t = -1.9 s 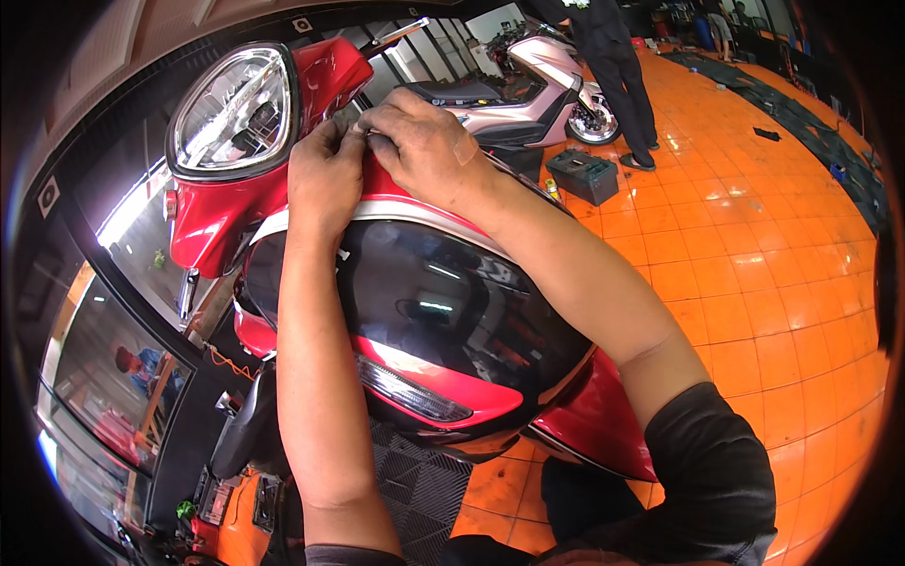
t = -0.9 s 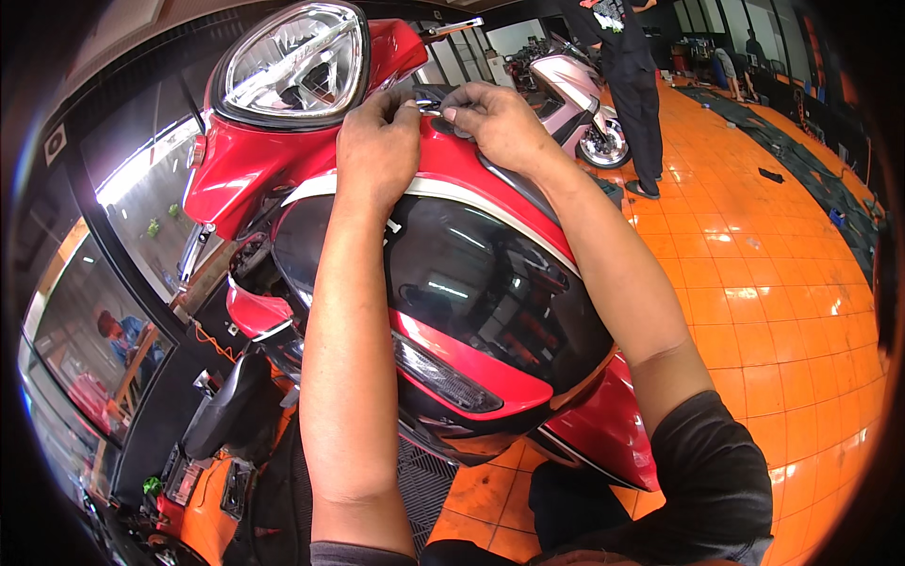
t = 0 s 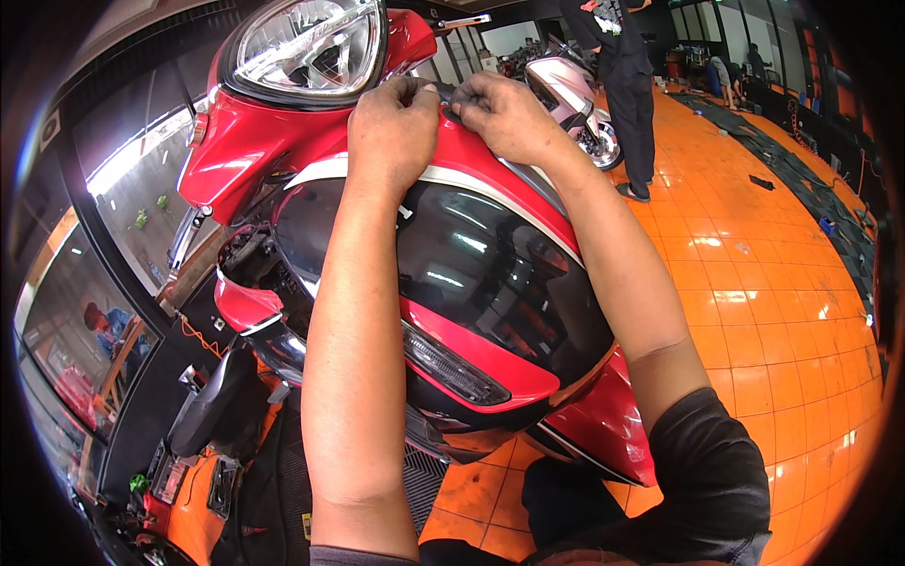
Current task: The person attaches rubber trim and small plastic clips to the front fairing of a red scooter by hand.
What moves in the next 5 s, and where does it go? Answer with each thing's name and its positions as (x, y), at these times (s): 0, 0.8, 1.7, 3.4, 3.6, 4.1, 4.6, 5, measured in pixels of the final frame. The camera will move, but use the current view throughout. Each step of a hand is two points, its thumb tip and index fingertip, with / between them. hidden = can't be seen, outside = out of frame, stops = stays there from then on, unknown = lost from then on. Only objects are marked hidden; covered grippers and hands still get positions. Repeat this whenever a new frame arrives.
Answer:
left hand: (428, 87)/(423, 90) (433, 87)/(426, 91) (432, 89)/(424, 95) (443, 94)/(428, 99) (455, 103)/(431, 107) (434, 97)/(417, 106) (440, 97)/(421, 99) (442, 98)/(423, 100)
right hand: (457, 108)/(462, 101) (457, 112)/(455, 100) (453, 115)/(453, 100) (474, 117)/(487, 119) (471, 125)/(483, 127) (471, 119)/(463, 101) (477, 125)/(448, 111) (476, 125)/(449, 110)

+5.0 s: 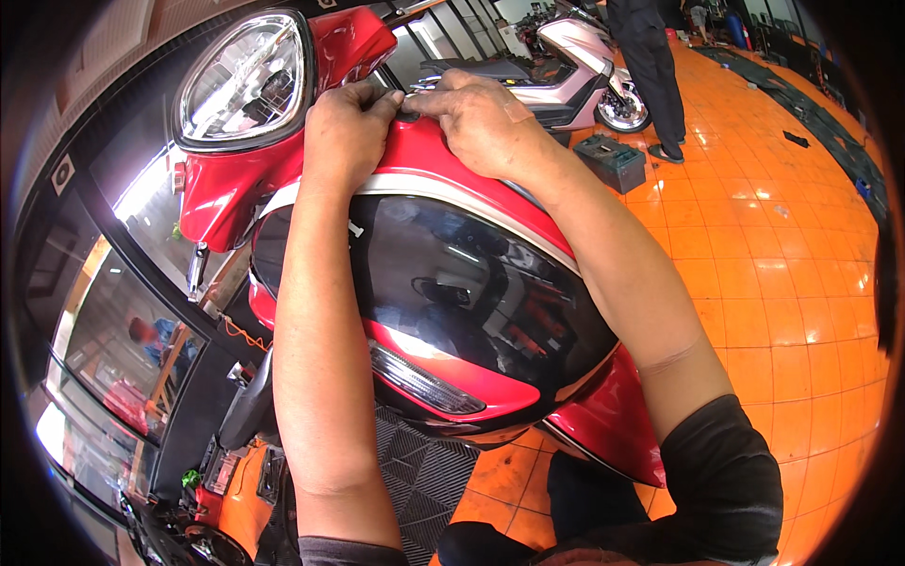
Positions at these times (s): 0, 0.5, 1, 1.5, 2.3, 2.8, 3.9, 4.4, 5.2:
small round chrome emblem: hidden hidden hidden (411, 87) (417, 90) (408, 109) hidden hidden (412, 110)
left hand: (398, 95)/(385, 99) (391, 98)/(379, 99) (393, 98)/(383, 103) (406, 83)/(381, 63) (402, 99)/(403, 91) (368, 119)/(376, 88) (380, 128)/(388, 103) (379, 138)/(385, 110) (390, 119)/(382, 98)
right hand: (443, 115)/(411, 105) (435, 117)/(402, 99) (425, 105)/(437, 88) (440, 93)/(444, 78) (429, 120)/(427, 83) (425, 119)/(430, 106) (426, 113)/(430, 94) (420, 115)/(420, 97) (436, 142)/(442, 85)

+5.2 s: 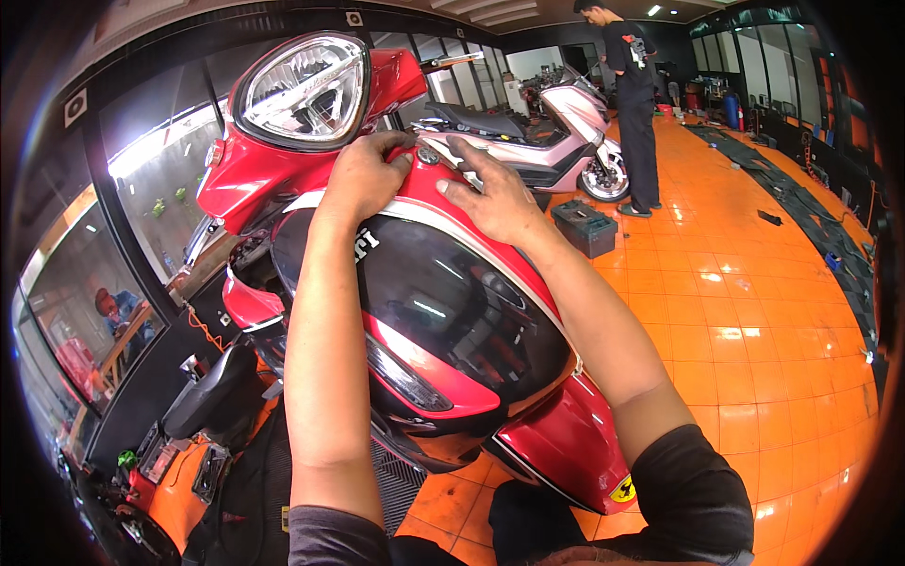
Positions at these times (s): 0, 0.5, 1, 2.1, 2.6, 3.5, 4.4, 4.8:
small round chrome emblem: (427, 154) (421, 151) (417, 154) (432, 135) hidden hidden hidden hidden
right hand: (442, 186)/(455, 139) (417, 165)/(422, 143) (425, 160)/(424, 145) (446, 143)/(449, 134) (450, 148)/(449, 140) (463, 146)/(457, 134) (436, 147)/(439, 138) (432, 144)/(434, 135)

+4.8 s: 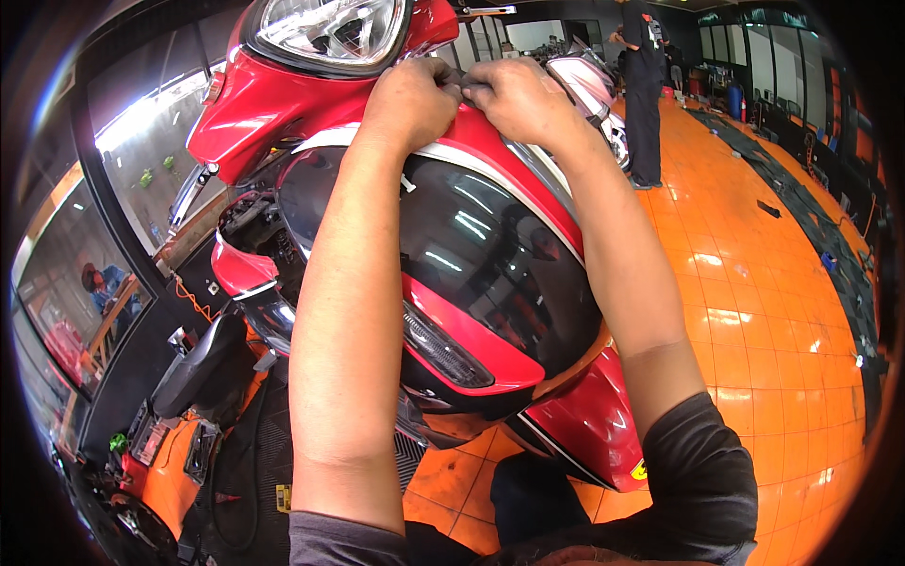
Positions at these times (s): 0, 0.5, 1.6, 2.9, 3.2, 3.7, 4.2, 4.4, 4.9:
left hand: (455, 88)/(450, 82) (453, 89)/(441, 89) (460, 94)/(453, 87) (442, 88)/(453, 76) (439, 90)/(452, 72) (438, 93)/(457, 75) (433, 95)/(449, 81) (442, 91)/(453, 81) (436, 87)/(445, 71)
right hand: (470, 87)/(471, 80) (471, 97)/(470, 84) (634, 197)/(636, 197) (479, 92)/(481, 78) (478, 96)/(476, 81) (480, 105)/(474, 92) (469, 111)/(467, 99) (468, 106)/(466, 91) (476, 98)/(468, 88)

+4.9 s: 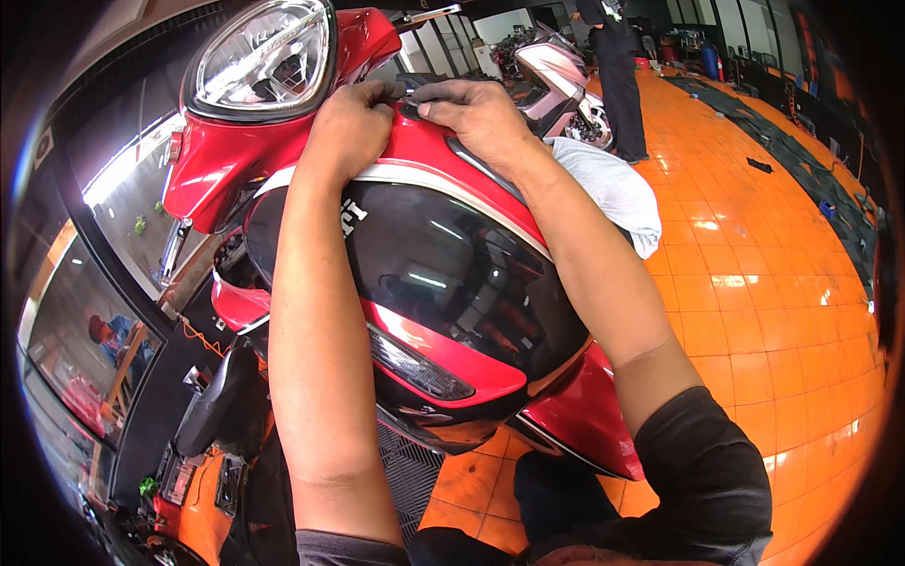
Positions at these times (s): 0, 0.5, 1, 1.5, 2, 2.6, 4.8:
left hand: (382, 107)/(391, 87) (383, 109)/(394, 91) (383, 114)/(396, 95) (396, 111)/(410, 90) (359, 168)/(340, 132) (368, 166)/(344, 132) (382, 174)/(372, 159)
right hand: (422, 110)/(415, 101) (422, 112)/(417, 100) (426, 112)/(419, 97) (439, 115)/(427, 99) outside (389, 50)/(402, 44) (433, 133)/(427, 103)

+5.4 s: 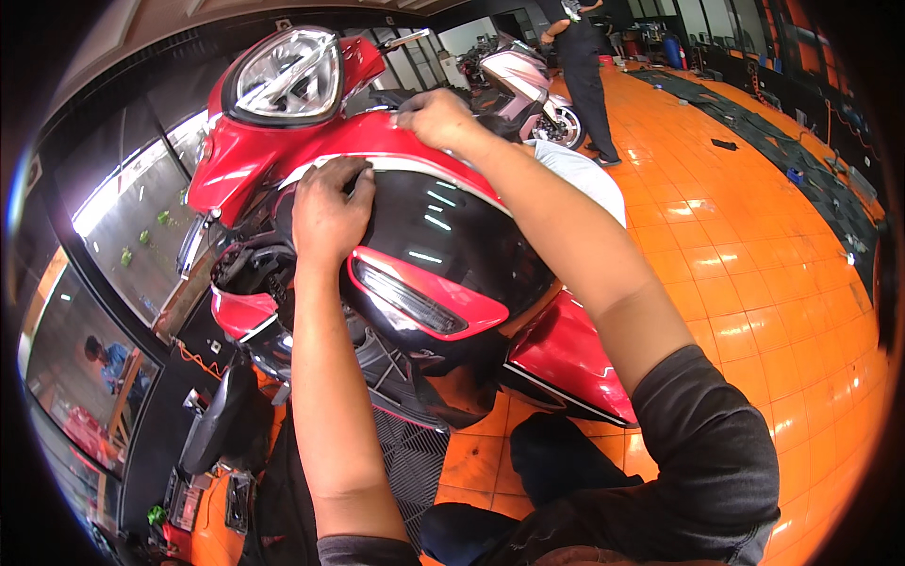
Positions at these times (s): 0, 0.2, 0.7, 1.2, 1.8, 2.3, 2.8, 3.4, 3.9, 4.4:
left hand: (367, 172)/(362, 167) (368, 172)/(365, 166) (369, 169)/(366, 164) (368, 167)/(364, 162) (363, 164)/(354, 159) (450, 419)/(416, 376) outside outside unknown
right hand: (391, 121)/(403, 116) (400, 116)/(403, 114) (404, 110)/(404, 109) (407, 113)/(416, 105) (431, 114)/(436, 112) (491, 208)/(498, 170) (743, 488)/(748, 485) (671, 323)/(675, 329) unknown

